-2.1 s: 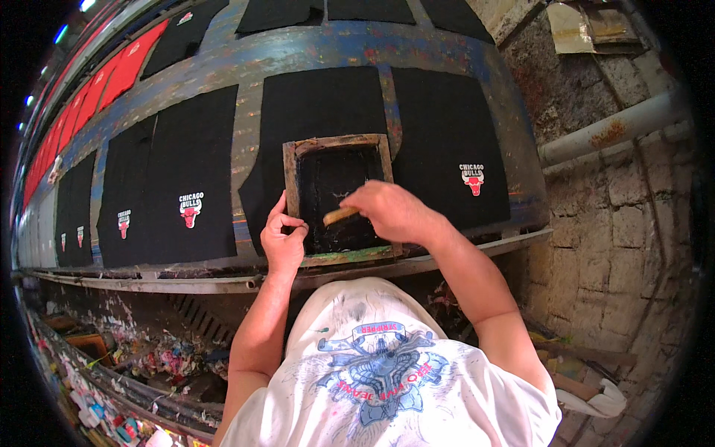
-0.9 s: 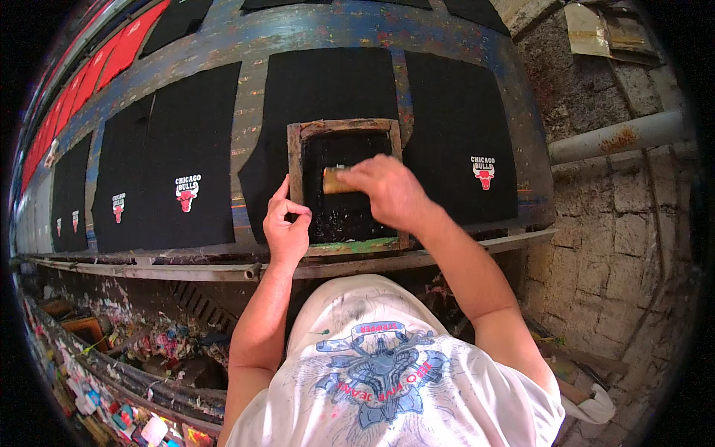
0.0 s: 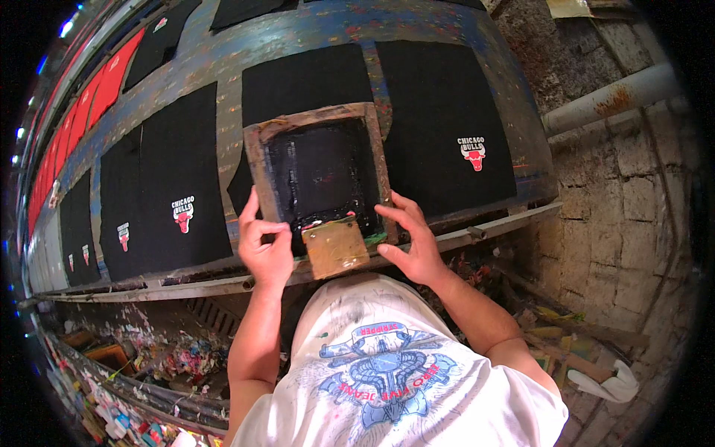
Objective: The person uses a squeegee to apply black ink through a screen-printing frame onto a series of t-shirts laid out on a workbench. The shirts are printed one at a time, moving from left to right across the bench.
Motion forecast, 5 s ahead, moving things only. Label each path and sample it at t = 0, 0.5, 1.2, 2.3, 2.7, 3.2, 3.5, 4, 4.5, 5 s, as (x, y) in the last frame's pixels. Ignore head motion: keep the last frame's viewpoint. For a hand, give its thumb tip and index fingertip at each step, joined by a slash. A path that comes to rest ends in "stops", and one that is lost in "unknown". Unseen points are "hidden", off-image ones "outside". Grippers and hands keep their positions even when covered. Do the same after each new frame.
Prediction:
wooden screen-printing frame: (321, 179) (213, 254) (218, 244) (332, 211) (332, 209) (338, 217) (336, 218) (339, 216) stops
small wooden squeegee: (336, 248) (243, 321) (245, 314) (347, 284) (346, 278) (349, 283) (347, 283) (350, 280) (343, 280) (348, 266)
left hand: (282, 226)/(278, 231) (186, 308)/(186, 313) (192, 295)/(187, 295) (294, 255)/(293, 253) (295, 251)/(293, 250) (298, 254)/(297, 255) (295, 254)/(295, 255) (298, 252)/(297, 254) stops
right hand: (380, 250)/(378, 209) (307, 330)/(270, 285) (301, 329)/(274, 283) (409, 281)/(405, 246) (405, 275)/(402, 242) (407, 281)/(403, 247) (406, 282)/(403, 247) (403, 273)/(403, 242) (359, 299)/(344, 282) (376, 266)/(354, 257)

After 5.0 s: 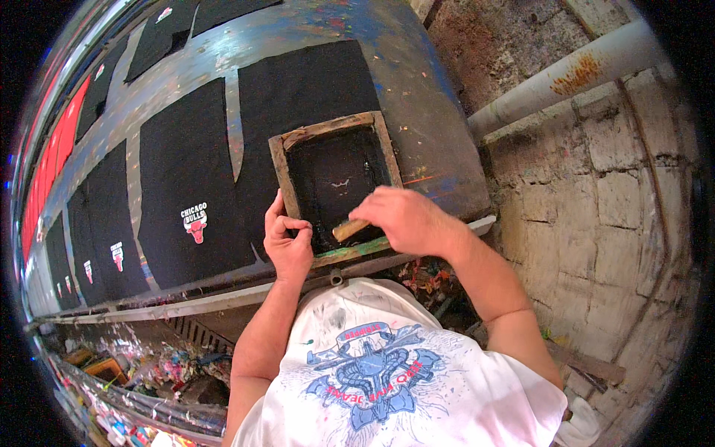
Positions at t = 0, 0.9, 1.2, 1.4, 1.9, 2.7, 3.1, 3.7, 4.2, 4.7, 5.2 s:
wooden screen-printing frame: (340, 187) (341, 187) (344, 186) (343, 186) (341, 184) (236, 255) (261, 331) (360, 354) (431, 246) (463, 249) (459, 266)
small wooden squeegee: (354, 226) (355, 228) (336, 143) (340, 176) (355, 240) (277, 326) (319, 367) (409, 368) (483, 265) (507, 242) (505, 243)
left hand: (305, 226)/(305, 229) (302, 216)/(298, 195) (301, 217)/(296, 194) (306, 217)/(298, 191) (303, 222)/(294, 192) (216, 330)/(200, 327) (264, 382)/(263, 388) (351, 387)/(355, 391) (436, 304)/(436, 308) (478, 289)/(483, 293) (485, 304)/(491, 301)
right hand: (379, 224)/(359, 216) (379, 223)/(357, 218) (358, 141)/(334, 133) (367, 179)/(341, 172) (371, 263)/(355, 244) (340, 316)/(302, 280) (361, 348)/(315, 332) (449, 350)/(412, 341) (482, 197)/(453, 182) (485, 184)/(460, 183) (468, 191)/(442, 200)

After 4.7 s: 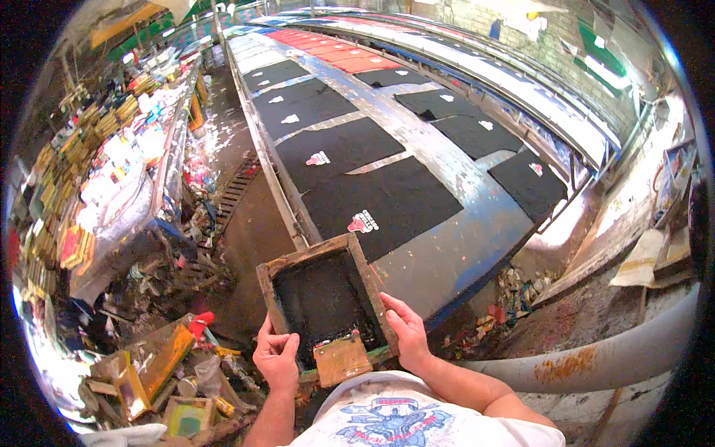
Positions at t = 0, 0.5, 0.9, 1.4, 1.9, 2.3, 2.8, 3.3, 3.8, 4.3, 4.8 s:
wooden screen-printing frame: (325, 305) (311, 305) (338, 296) (357, 295) (362, 294) (384, 272) (449, 216) (481, 195) (497, 180) (533, 165) (555, 161)
small wooden squeegee: (342, 360) (339, 355) (383, 332) (402, 328) (404, 329) (422, 308) (476, 251) (510, 226) (526, 214) (556, 195) (573, 186)
left hand: (293, 336)/(289, 340) (279, 342)/(282, 353) (318, 348)/(329, 360) (337, 350)/(349, 358) (341, 346)/(352, 356) (361, 322)/(370, 332) (430, 246)/(433, 258) (475, 224)/(477, 233) (496, 209)/(493, 221) (534, 190)/(532, 197) (555, 176)/(553, 181)
right hand: (386, 314)/(380, 296) (373, 297)/(361, 286) (391, 271)/(372, 267) (406, 269)/(386, 265) (412, 272)/(393, 268) (434, 254)/(414, 249) (487, 216)/(471, 211) (522, 198)/(504, 196) (543, 190)/(524, 184) (567, 176)/(549, 170) (582, 174)/(568, 170)

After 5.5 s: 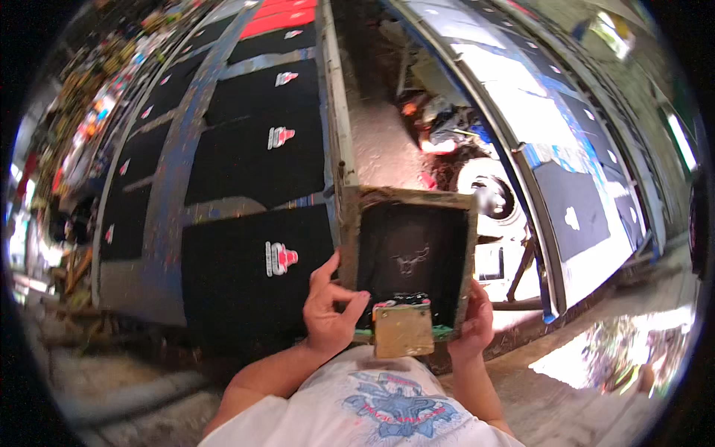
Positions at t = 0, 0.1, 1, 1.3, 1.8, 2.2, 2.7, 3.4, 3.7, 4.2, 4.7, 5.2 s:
wooden screen-printing frame: (408, 265) (430, 261) (302, 295) (279, 339) (288, 308) (284, 262) (253, 278) (200, 261) (285, 260) stops
small wooden squeegee: (403, 330) (429, 327) (356, 326) (340, 353) (346, 303) (334, 255) (308, 270) (271, 260) (336, 253) stops
left hand: (357, 296)/(349, 297) (391, 297)/(383, 299) (308, 345)/(296, 341) (313, 393)/(296, 392) (330, 353)/(316, 356) (306, 299)/(298, 299) (282, 322)/(269, 322) (239, 323)/(224, 324) (311, 297)/(306, 298) stops
right hand: (489, 307)/(467, 279) (510, 299)/(487, 272) (372, 263)/(345, 247) (338, 297)/(297, 286) (334, 248)/(299, 249) (324, 209)/(301, 206) (297, 207)/(270, 216) (270, 186)/(236, 195) (329, 208)/(306, 211) stops

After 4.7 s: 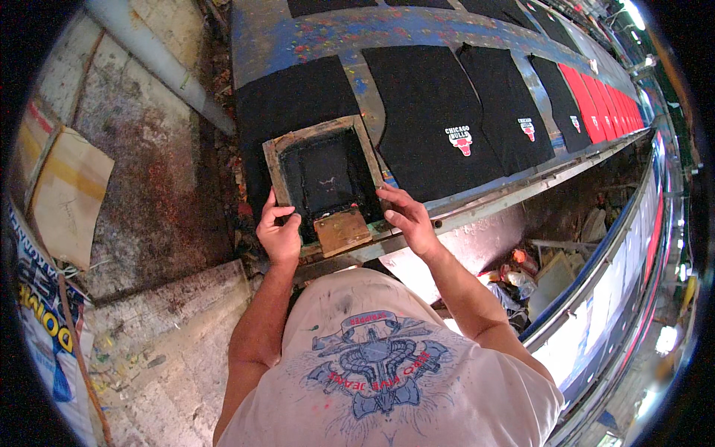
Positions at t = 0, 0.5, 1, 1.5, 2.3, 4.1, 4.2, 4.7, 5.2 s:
wooden screen-printing frame: (327, 184) (326, 184) (325, 184) (327, 183) (328, 186) (325, 181) (323, 179) (393, 134) (457, 140)
small wooden squeegee: (342, 230) (340, 231) (339, 231) (336, 225) (325, 183) (339, 224) (339, 227) (405, 197) (466, 187)
left hand: (295, 213)/(291, 210) (295, 215)/(290, 210) (294, 216)/(288, 213) (296, 214)/(288, 196) (285, 215)/(284, 192) (292, 208)/(288, 189) (289, 207)/(289, 193) (346, 174)/(349, 162) (425, 165)/(433, 157)
right hand: (385, 216)/(378, 193) (385, 215)/(378, 192) (384, 216)/(378, 192) (359, 245)/(338, 223) (348, 192)/(321, 179) (369, 210)/(372, 186) (369, 213)/(371, 189) (448, 191)/(448, 166) (495, 180)/(493, 164)

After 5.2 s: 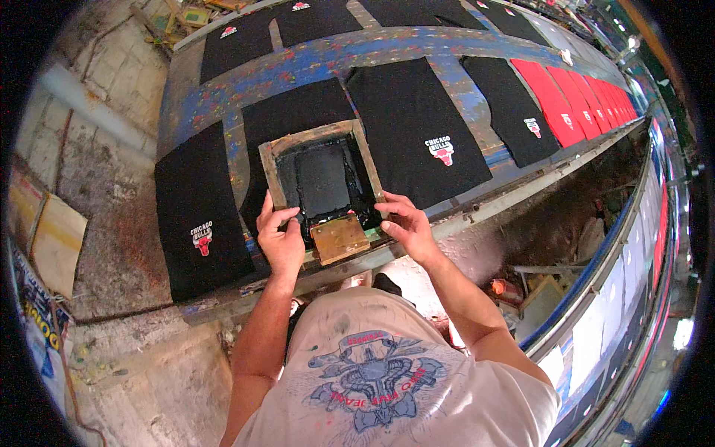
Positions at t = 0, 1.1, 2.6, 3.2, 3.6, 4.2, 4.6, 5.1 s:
small wooden squeegee: (340, 239) (344, 240) (346, 239) (346, 239) (346, 240) (344, 241) (344, 241) (344, 224)
right hand: (381, 226)/(377, 207) (386, 225)/(380, 207) (386, 224)/(380, 205) (386, 224)/(381, 205) (386, 225)/(381, 205) (386, 223)/(380, 205) (365, 255)/(349, 238) (366, 222)/(344, 216)

